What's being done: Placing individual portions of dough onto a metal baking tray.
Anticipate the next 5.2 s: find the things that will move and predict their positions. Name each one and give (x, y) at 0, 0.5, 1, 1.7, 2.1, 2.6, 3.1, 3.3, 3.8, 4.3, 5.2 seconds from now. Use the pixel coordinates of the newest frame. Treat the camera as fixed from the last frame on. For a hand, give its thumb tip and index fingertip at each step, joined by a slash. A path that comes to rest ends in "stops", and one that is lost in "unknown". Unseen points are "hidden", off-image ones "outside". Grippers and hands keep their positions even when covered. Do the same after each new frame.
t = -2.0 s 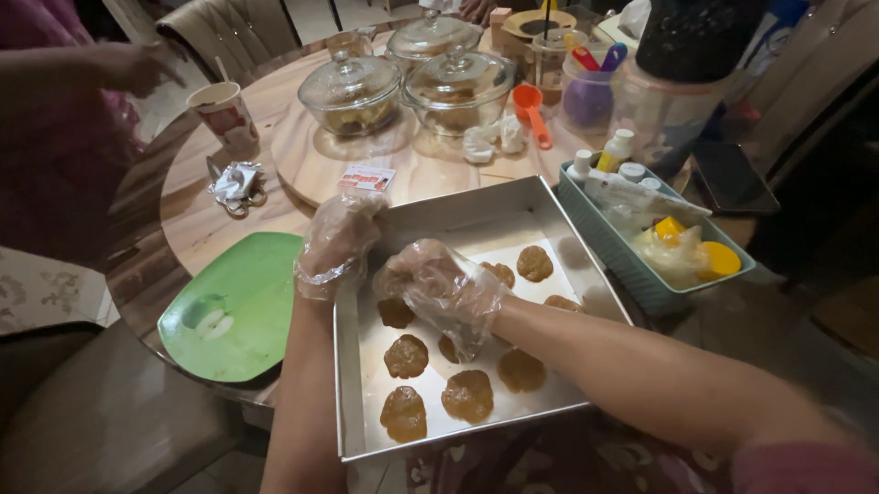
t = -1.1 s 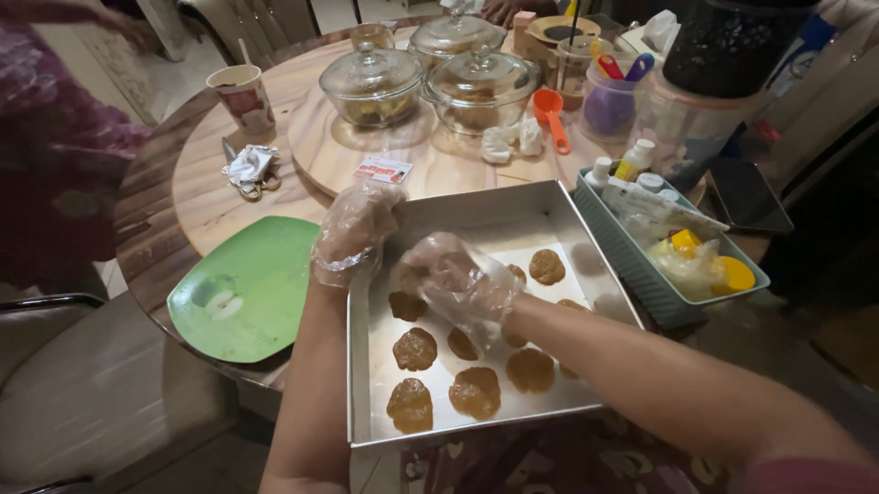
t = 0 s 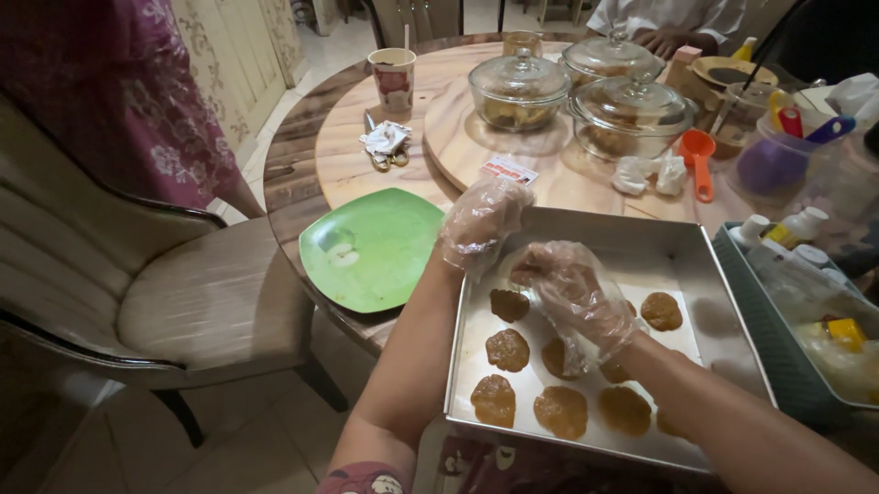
left hand: (499, 180)/(503, 187) (488, 179)/(484, 185) (513, 214)/(501, 217) (507, 214)/(502, 210) (513, 201)/(503, 213) (516, 216)/(513, 208) (513, 218)/(509, 208) (517, 218)/(515, 206) (510, 220)/(524, 202) (520, 217)/(518, 205) (520, 218)/(516, 215)
right hand: (518, 279)/(509, 277) (519, 282)/(516, 280) (516, 282)/(513, 280) (539, 275)/(535, 278) (506, 266)/(510, 274) (504, 290)/(505, 292) (516, 290)/(525, 293) (513, 281)/(523, 291) (525, 278)/(549, 291) (528, 260)/(533, 273) (507, 274)/(512, 286)

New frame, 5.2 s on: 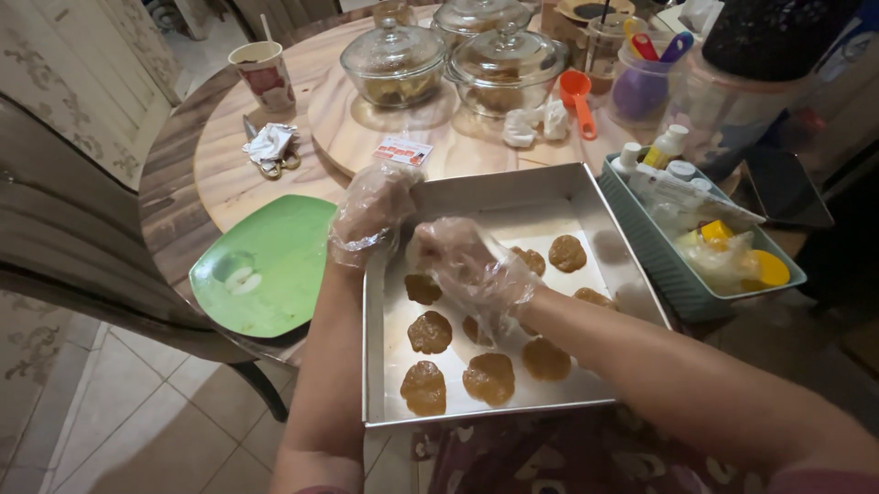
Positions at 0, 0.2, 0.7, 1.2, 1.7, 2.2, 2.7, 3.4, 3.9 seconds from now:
thin wooden toothpick: (422, 273) (419, 271) (419, 270) (419, 270) (422, 269) hidden hidden (413, 318) (414, 311)
left hand: (422, 194)/(419, 190) (422, 203)/(422, 191) (419, 203)/(417, 189) (414, 202)/(420, 188) (413, 186)/(410, 182) (413, 179)/(409, 174) (406, 187)/(411, 197) (416, 194)/(410, 196) (421, 186)/(417, 186)
right hand: (410, 256)/(419, 267) (405, 258)/(410, 261) (398, 260)/(410, 259) (404, 254)/(417, 259) (409, 258)/(419, 251) (401, 268)/(406, 260) (402, 271)/(410, 273) (391, 300)/(402, 308) (403, 301)/(407, 304)

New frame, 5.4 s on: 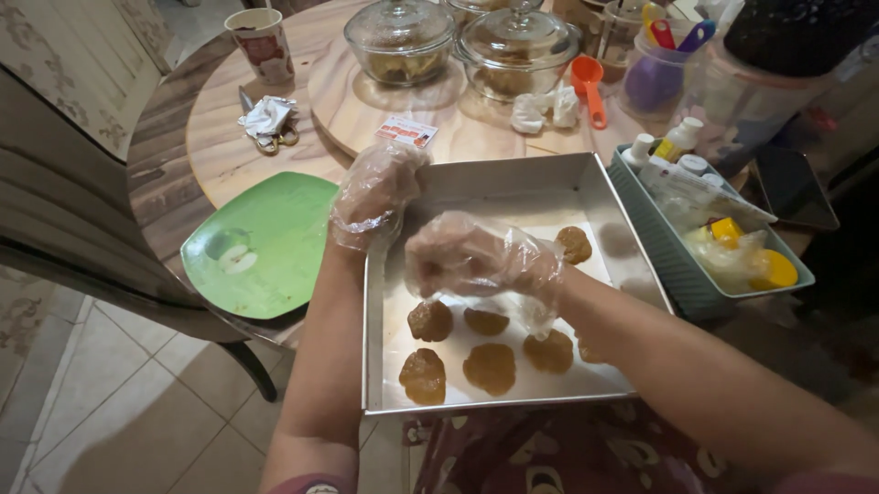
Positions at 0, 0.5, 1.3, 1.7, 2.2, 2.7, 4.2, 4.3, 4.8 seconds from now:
thin wooden toothpick: (426, 302) (424, 305) hidden hidden hidden hidden hidden hidden (450, 241)
left hand: (409, 179)/(409, 198) (412, 172)/(410, 185) (419, 184)/(406, 184) (420, 175)/(409, 173) (415, 180)/(417, 182) (401, 171)/(405, 157) (411, 187)/(409, 196) (410, 194)/(405, 196) (408, 183)/(416, 175)
right hand: (451, 268)/(414, 266) (410, 259)/(420, 293) (416, 339)/(426, 341) (417, 356)/(419, 352) (393, 346)/(400, 332) (424, 346)/(443, 345) (419, 334)/(401, 251) (425, 270)/(436, 270) (452, 224)/(440, 200)

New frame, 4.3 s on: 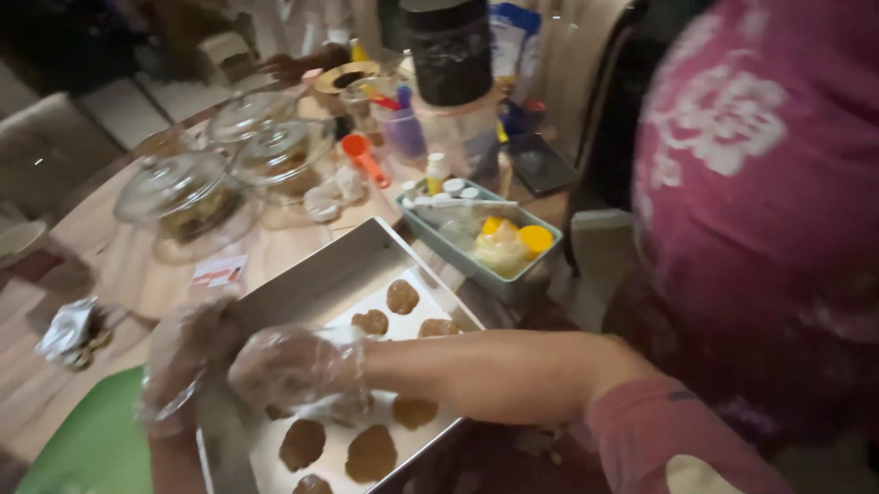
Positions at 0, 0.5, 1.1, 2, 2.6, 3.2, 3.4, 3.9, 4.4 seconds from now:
thin wooden toothpick: hidden (284, 342) (292, 325) (298, 318) hidden hidden hidden hidden hidden
left hand: (233, 318)/(233, 321) (234, 306)/(241, 294) (225, 288)/(232, 287) (225, 290)/(238, 281) (252, 296)/(244, 282) (241, 293)/(241, 278) (243, 294)/(239, 276) (219, 290)/(229, 282) (229, 294)/(230, 285)
right hand: (256, 387)/(271, 380) (276, 326)/(256, 310) (267, 305)/(279, 314) (286, 294)/(279, 298) (317, 238)/(313, 257) (338, 262)/(328, 256) (339, 239)/(341, 236) (337, 243)/(325, 252) (358, 269)/(347, 269)

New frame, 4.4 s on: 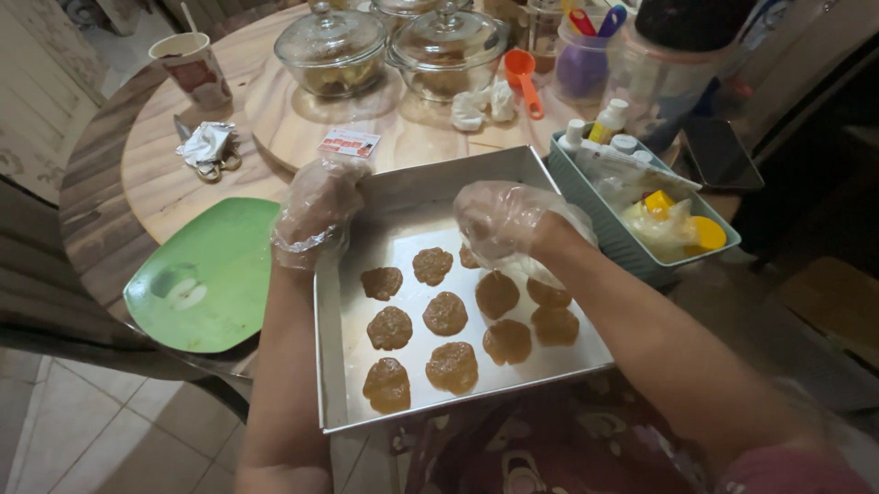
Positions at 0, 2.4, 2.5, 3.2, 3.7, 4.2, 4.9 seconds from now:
thin wooden toothpick: hidden (390, 268) (385, 269) (380, 266) (376, 264) (388, 264) (380, 312)
left hand: (349, 187)/(353, 180) (383, 181)/(376, 175) (388, 188)/(377, 178) (362, 179)/(359, 184) (373, 195)/(372, 180) (367, 196)/(366, 201) (379, 180)/(370, 183)
right hand: (478, 214)/(467, 210) (403, 258)/(383, 255) (388, 252)/(373, 252) (355, 236)/(357, 248) (373, 229)/(371, 240) (385, 244)/(383, 250) (364, 285)/(374, 300)

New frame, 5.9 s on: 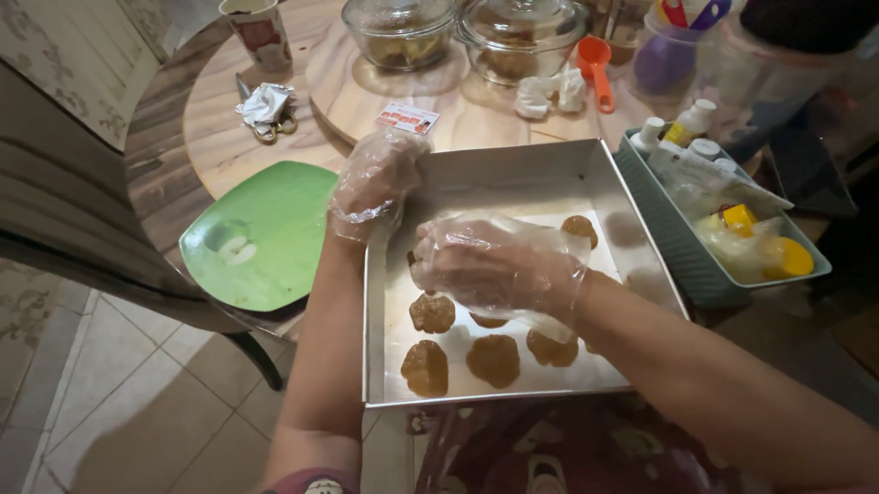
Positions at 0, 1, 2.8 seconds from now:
thin wooden toothpick: (430, 295) hidden (525, 230)
left hand: (416, 160)/(415, 176) (410, 175)/(404, 181) (406, 150)/(415, 143)
right hand: (448, 263)/(442, 266) (475, 218)/(470, 228) (523, 203)/(533, 195)

